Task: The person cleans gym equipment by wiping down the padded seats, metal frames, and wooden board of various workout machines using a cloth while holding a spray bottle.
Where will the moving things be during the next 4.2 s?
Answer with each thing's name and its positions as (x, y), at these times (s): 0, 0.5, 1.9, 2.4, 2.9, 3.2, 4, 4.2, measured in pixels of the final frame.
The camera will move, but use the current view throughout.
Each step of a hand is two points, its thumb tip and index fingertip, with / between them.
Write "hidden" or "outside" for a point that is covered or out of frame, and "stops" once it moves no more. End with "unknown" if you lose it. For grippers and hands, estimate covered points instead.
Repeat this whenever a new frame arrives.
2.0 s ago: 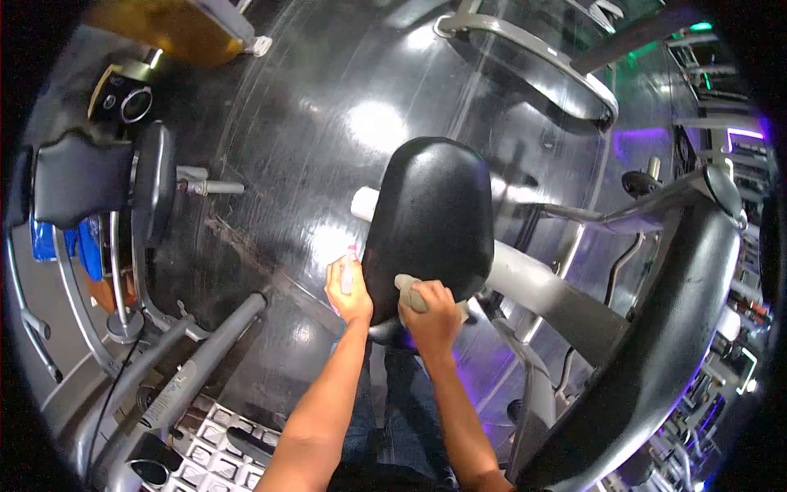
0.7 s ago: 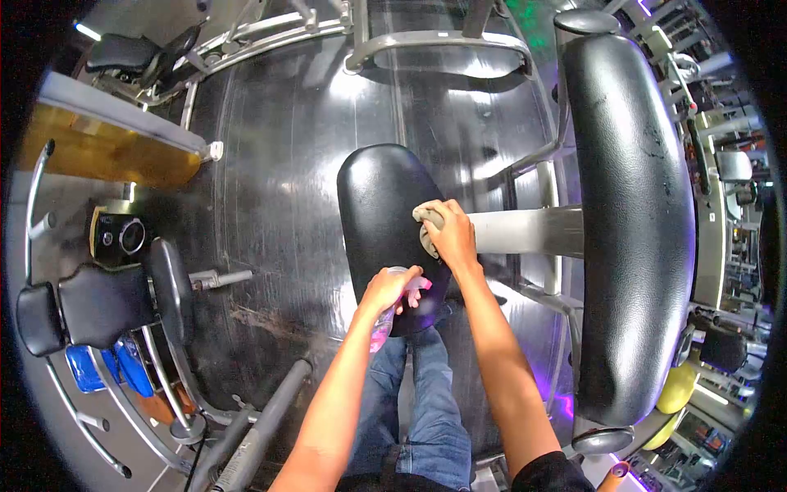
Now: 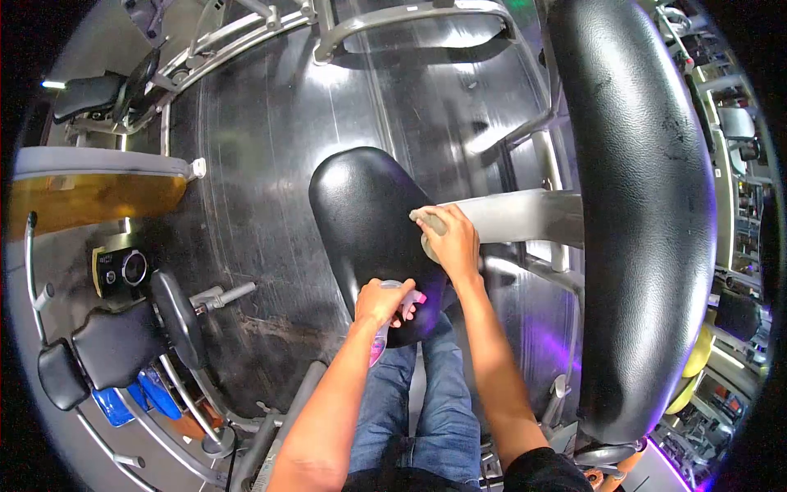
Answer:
clear spray bottle with pink nozzle: (381, 330) (380, 331) (378, 334) (377, 335) (377, 335) (375, 335) (354, 326) (354, 357)
beige cleaning cloth: (429, 229) (446, 261) (443, 318) (443, 296) (446, 271) (435, 320) (422, 300) (404, 327)
left hand: (413, 280)/(414, 298) (411, 281)/(410, 302) (410, 280)/(408, 300) (410, 280)/(407, 300) (411, 279)/(411, 298) (411, 281)/(412, 299) (360, 304)/(368, 311) (345, 324)/(361, 329)
right hand: (421, 218)/(425, 208) (444, 250)/(448, 241) (448, 284)/(446, 289) (439, 284)/(446, 278) (441, 267)/(445, 257) (430, 321)/(430, 308) (416, 300)/(419, 287) (403, 330)/(397, 318)

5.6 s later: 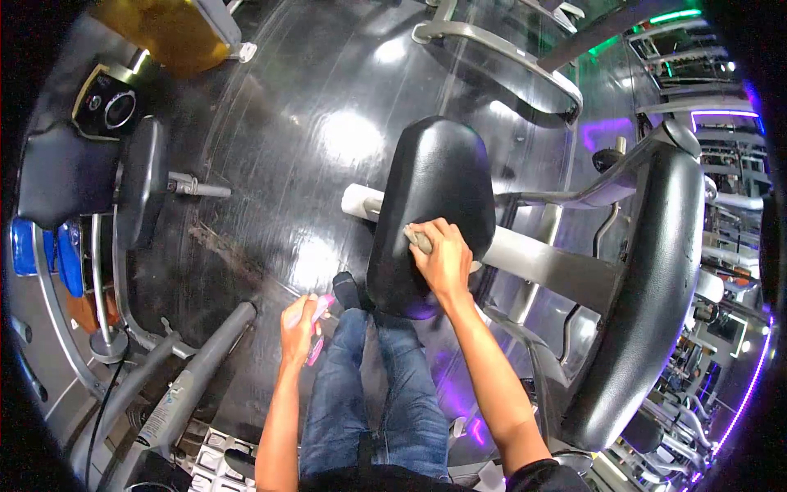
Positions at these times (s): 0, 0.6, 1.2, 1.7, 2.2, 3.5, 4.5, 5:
clear spray bottle with pink nozzle: (317, 326) (311, 335) (300, 343) (299, 340) (309, 337) (384, 297) (383, 294) (377, 290)
beige cleaning cloth: (421, 241) (423, 231) (424, 230) (429, 288) (408, 293) (447, 299) (443, 308) (430, 313)
left hand: (311, 294)/(324, 303) (302, 306)/(315, 315) (293, 316)/(306, 329) (295, 317)/(307, 330) (307, 307)/(319, 322) (434, 252)/(424, 268) (432, 241)/(421, 263) (432, 238)/(420, 260)
right hand: (413, 244)/(413, 227) (389, 227)/(388, 218) (374, 231)/(376, 229) (389, 306)/(381, 297) (388, 299)/(380, 283) (443, 291)/(450, 289) (454, 292)/(457, 293) (430, 306)/(440, 305)

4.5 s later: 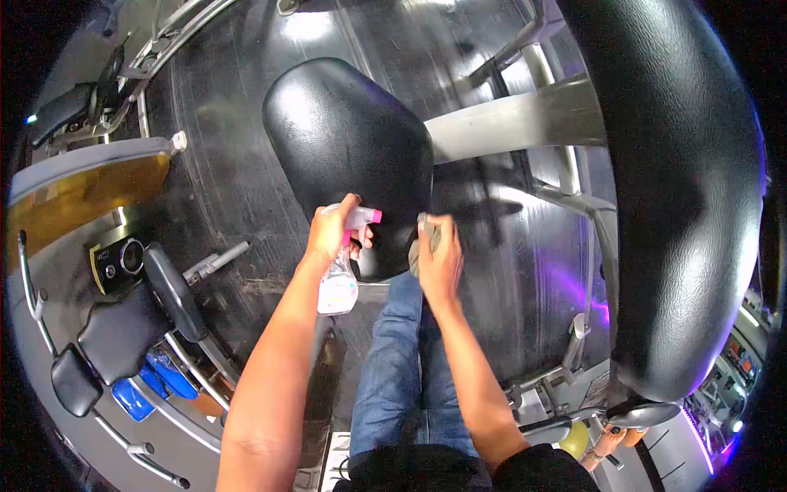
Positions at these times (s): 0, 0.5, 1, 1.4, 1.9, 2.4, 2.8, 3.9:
beige cleaning cloth: (422, 245) (409, 259) (428, 236) (364, 294) (328, 313) (369, 284) (416, 275) (431, 201)
right hand: (423, 222)/(431, 219) (405, 252)/(416, 244) (423, 229)/(430, 216) (361, 295)/(363, 280) (365, 282)/(359, 275) (396, 273)/(394, 270) (438, 232)/(437, 229) (433, 174)/(442, 174)

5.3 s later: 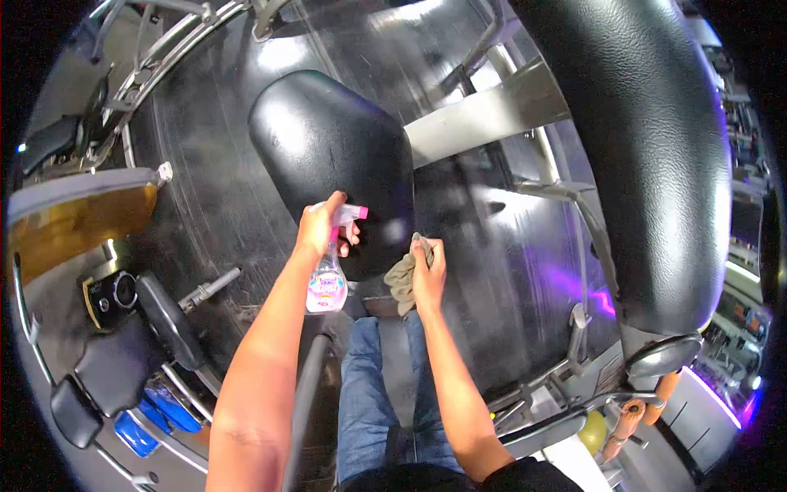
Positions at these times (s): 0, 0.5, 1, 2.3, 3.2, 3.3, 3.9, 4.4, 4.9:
clear spray bottle with pink nozzle: (328, 273) (340, 306) (339, 417) (81, 335) (37, 174) (37, 165) hidden hidden hidden
beige cleaning cloth: (406, 276) (438, 346) (428, 369) (99, 218) (47, 122) hidden hidden hidden hidden
left hand: (342, 188)/(355, 211) (336, 229)/(351, 244) (281, 378)/(313, 366) (56, 306)/(68, 291) unknown
right hand: (416, 240)/(419, 243) (454, 310)/(443, 310) (426, 351)/(402, 334) (88, 204)/(91, 199) unknown

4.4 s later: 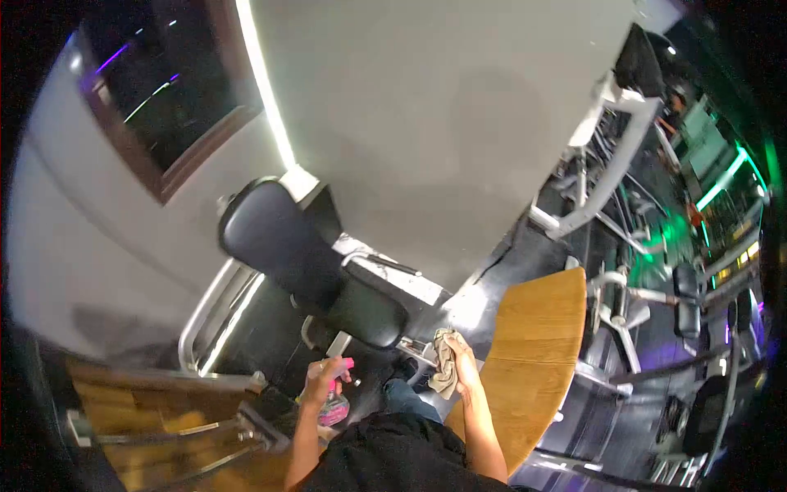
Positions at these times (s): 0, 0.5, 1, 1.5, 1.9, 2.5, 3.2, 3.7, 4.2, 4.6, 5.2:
clear spray bottle with pink nozzle: (333, 397) (421, 315) (488, 292) (518, 261) (520, 240) (544, 257) (533, 239) (533, 234) (531, 238) (534, 237) (559, 252)
beige cleaning cloth: (444, 363) (534, 341) (544, 341) (549, 329) (549, 297) (520, 317) (571, 290) (558, 281) (577, 288) (552, 286) (573, 286)
left hand: (339, 353)/(350, 367) (445, 277)/(445, 294) (522, 268)/(520, 282) (553, 245)/(549, 260) (557, 239)/(550, 252) (574, 267)/(564, 275) (564, 245)/(556, 257) (563, 241)/(553, 250) (560, 246)/(551, 257) (561, 248)/(553, 255) (570, 261)/(571, 265)
right hand: (447, 332)/(442, 332) (554, 318)/(542, 317) (563, 322)/(554, 316) (564, 310)/(559, 308) (560, 281)/(568, 292) (536, 320)/(536, 327) (568, 287)/(578, 288) (557, 279)/(564, 278) (575, 287)/(585, 287) (550, 287)/(558, 284) (573, 284)/(581, 284)

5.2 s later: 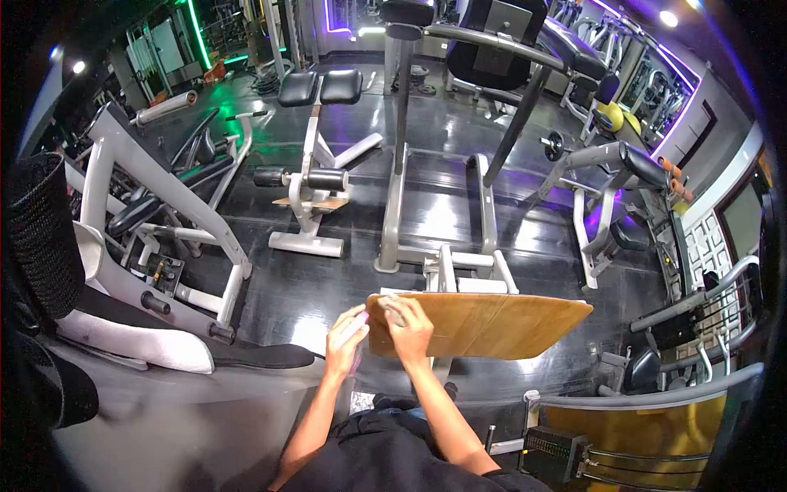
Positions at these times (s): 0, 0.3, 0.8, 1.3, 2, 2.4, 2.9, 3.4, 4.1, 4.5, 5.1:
clear spray bottle with pink nozzle: (353, 339) (376, 323) (373, 324) (373, 326) (371, 325) (372, 327) (424, 314) (427, 316) stops
beige cleaning cloth: (393, 310) (409, 323) (410, 311) (455, 317) (434, 323) (462, 313) (471, 320) (444, 315) (474, 309) (467, 327) (476, 324)
left hand: (363, 322)/(364, 316) (393, 315)/(394, 307) (390, 314)/(394, 304) (386, 312)/(390, 299) (381, 310)/(386, 300) (382, 307)/(389, 296) (442, 312)/(449, 299) (443, 310)/(451, 291) (445, 316)/(443, 313) (448, 317)/(451, 311) (450, 315)/(449, 311)
right hand: (389, 309)/(390, 299) (409, 326)/(406, 313) (407, 309)/(405, 297) (450, 314)/(451, 303) (431, 322)/(430, 312) (455, 306)/(460, 298) (467, 321)/(468, 308) (443, 315)/(444, 303) (468, 309)/(471, 295) (463, 325)/(464, 315) (473, 324)/(475, 313)

